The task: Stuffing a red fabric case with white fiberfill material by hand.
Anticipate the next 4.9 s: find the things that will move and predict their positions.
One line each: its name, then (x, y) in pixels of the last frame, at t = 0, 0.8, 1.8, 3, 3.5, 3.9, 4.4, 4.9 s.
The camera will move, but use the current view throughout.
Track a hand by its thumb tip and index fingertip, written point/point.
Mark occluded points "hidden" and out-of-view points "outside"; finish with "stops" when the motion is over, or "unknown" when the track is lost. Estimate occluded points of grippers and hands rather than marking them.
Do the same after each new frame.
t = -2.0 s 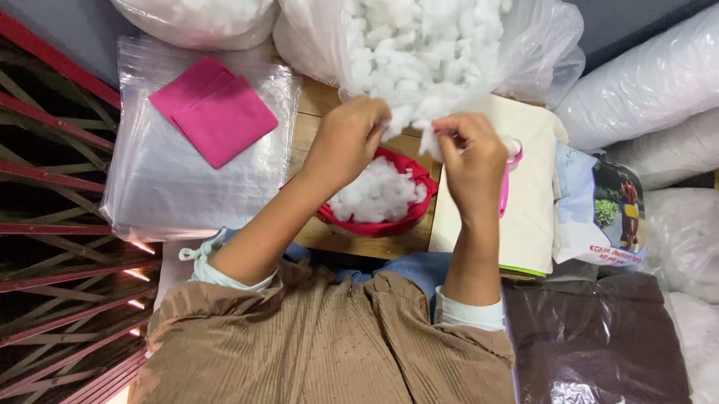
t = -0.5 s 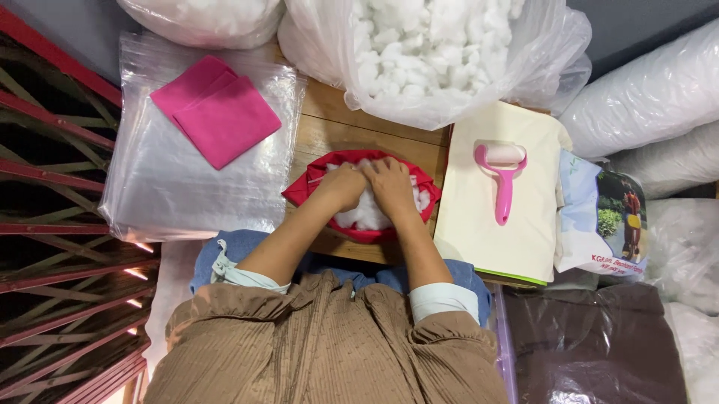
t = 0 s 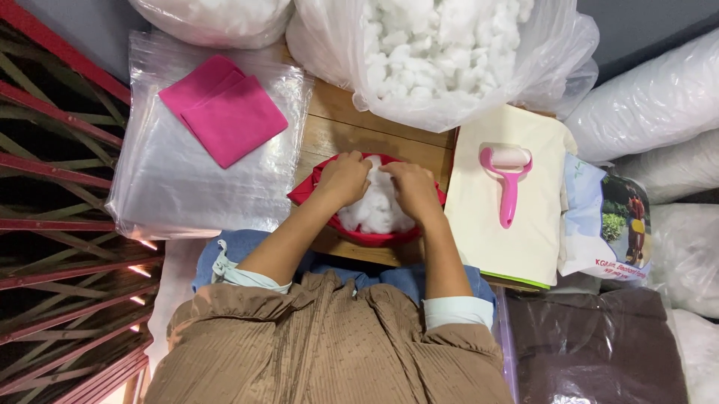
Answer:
red fabric case: (368, 200) (368, 200) (369, 198) (369, 199) (387, 200) (387, 200) (368, 201) (366, 199)
white fiberfill clump: hidden hidden hidden hidden (459, 13) (499, 56) (377, 190) hidden
left hand: (366, 183)/(366, 170) (359, 206)/(377, 181) (370, 221)/(380, 175) (399, 189)/(406, 159) (430, 32)/(445, 23) (471, 50)/(474, 53) (361, 199)/(366, 181) (372, 192)/(378, 179)
right hand: (394, 180)/(381, 171) (398, 210)/(385, 183) (382, 217)/(381, 182) (416, 185)/(423, 154) (458, 29)/(461, 6) (506, 56)/(507, 45) (387, 208)/(391, 188) (403, 190)/(398, 177)

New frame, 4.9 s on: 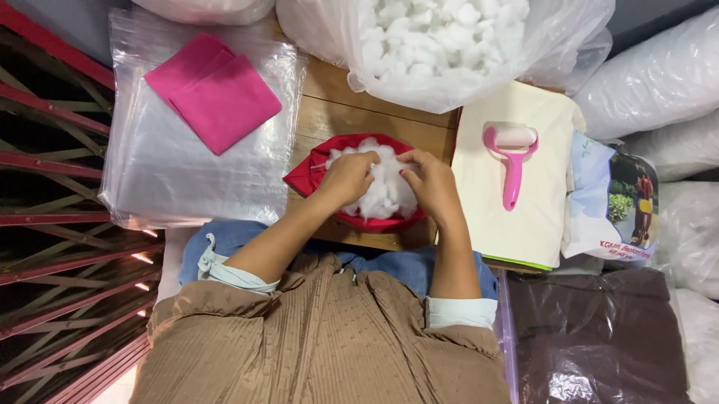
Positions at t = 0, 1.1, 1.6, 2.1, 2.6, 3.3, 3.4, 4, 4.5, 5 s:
left hand: (370, 175)/(377, 161) (373, 166)/(380, 157) (343, 167)/(345, 166) (364, 184)/(368, 170) (354, 183)/(357, 157) (346, 208)/(355, 149) (349, 219)/(362, 166) (341, 192)/(354, 160) (370, 210)/(377, 175) (358, 210)/(367, 160)
right hand: (403, 173)/(397, 159) (396, 171)/(394, 162) (378, 193)/(373, 167) (418, 171)/(410, 159) (438, 167)/(441, 160) (371, 219)/(369, 166) (374, 200)/(370, 175) (368, 194)/(364, 169) (388, 208)/(391, 170) (365, 201)/(369, 154)

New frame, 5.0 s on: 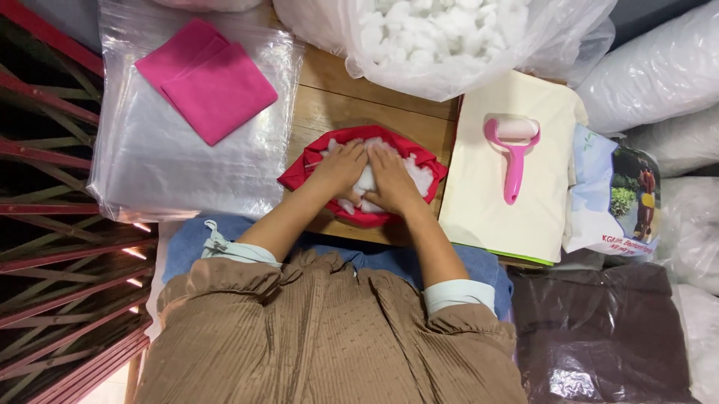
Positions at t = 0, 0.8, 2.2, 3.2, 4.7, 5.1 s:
red fabric case: (364, 175) (364, 180) (364, 181) (386, 175) (359, 179) (363, 180)
white fiberfill clump: hidden hidden hidden (466, 4) (395, 166) hidden
left hand: (357, 205)/(367, 155) (343, 212)/(368, 148) (372, 187)/(371, 155) (446, 25)/(456, 24) (372, 185)/(380, 169) (359, 167)/(367, 159)
right hand: (364, 196)/(368, 148) (390, 211)/(397, 150) (380, 175)/(378, 153) (470, 23)/(471, 25) (416, 161)/(424, 149) (404, 162)/(391, 149)

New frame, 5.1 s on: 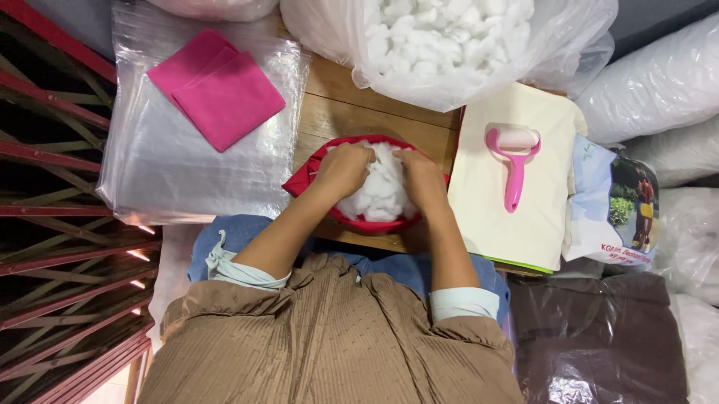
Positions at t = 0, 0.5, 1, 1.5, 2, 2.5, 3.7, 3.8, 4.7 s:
red fabric case: (366, 184) (367, 183) (368, 182) (366, 182) (367, 184) (384, 186) (384, 186) (384, 186) (368, 182)
white fiberfill clump: hidden hidden hidden hidden hidden hidden (472, 35) (476, 35) (383, 170)
left hand: (363, 171)/(371, 163) (373, 203)/(381, 202) (352, 184)/(363, 175) (335, 188)/(342, 177) (367, 212)/(367, 173) (401, 68)/(416, 39) (429, 43)/(442, 40) (435, 39)/(448, 46) (371, 182)/(375, 168)
right hand: (406, 167)/(394, 154) (406, 203)/(404, 192) (373, 221)/(372, 221) (375, 159)/(369, 154) (387, 215)/(383, 176) (432, 72)/(438, 40) (496, 44)/(497, 15) (500, 43)/(501, 18) (390, 186)/(385, 174)

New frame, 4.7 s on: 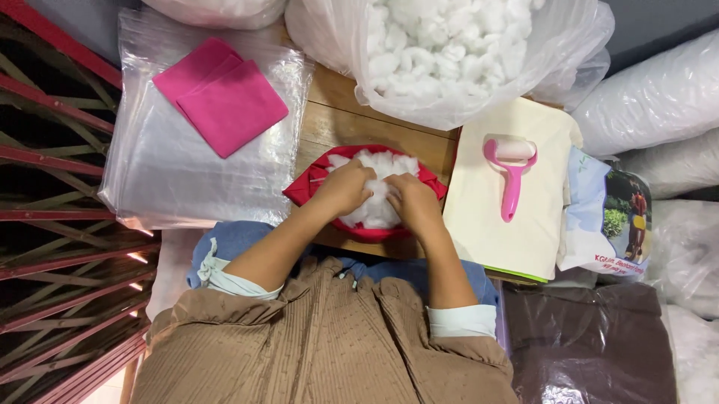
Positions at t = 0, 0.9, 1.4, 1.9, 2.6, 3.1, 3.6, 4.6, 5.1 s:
left hand: (369, 192)/(374, 178) (358, 197)/(363, 184) (372, 193)/(365, 174) (372, 209)/(378, 170) (362, 215)/(375, 177) (352, 199)/(362, 184) (373, 221)/(375, 172) (363, 209)/(372, 199) (385, 202)/(369, 200)
right hand: (388, 196)/(383, 184) (379, 209)/(371, 191) (407, 178)/(405, 162) (394, 194)/(388, 168) (392, 217)/(393, 175) (363, 230)/(365, 227) (385, 222)/(388, 207) (416, 202)/(416, 191) (395, 206)/(396, 186)

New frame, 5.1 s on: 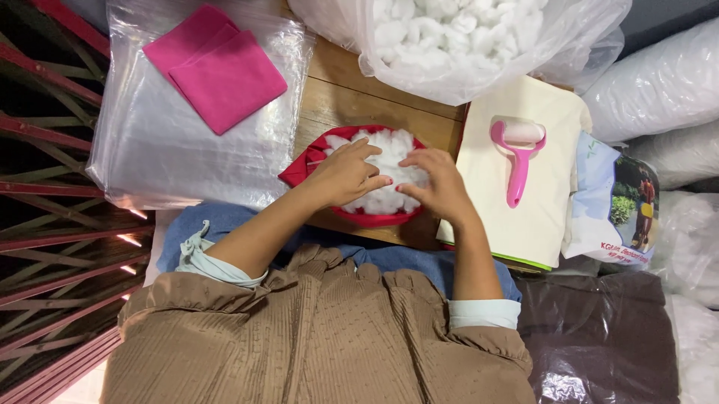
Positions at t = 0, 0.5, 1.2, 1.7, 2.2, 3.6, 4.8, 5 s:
left hand: (388, 182)/(372, 181) (361, 200)/(367, 186) (351, 188)/(368, 154) (357, 200)/(362, 145) (340, 169)/(346, 160) (385, 205)/(390, 156) (360, 205)/(370, 137) (355, 211)/(361, 143)
right hand: (400, 187)/(401, 166) (439, 164)/(437, 156) (375, 203)/(379, 154) (368, 185)/(376, 149) (357, 200)/(352, 162) (399, 211)/(409, 172) (369, 199)/(376, 145) (368, 214)/(361, 157)

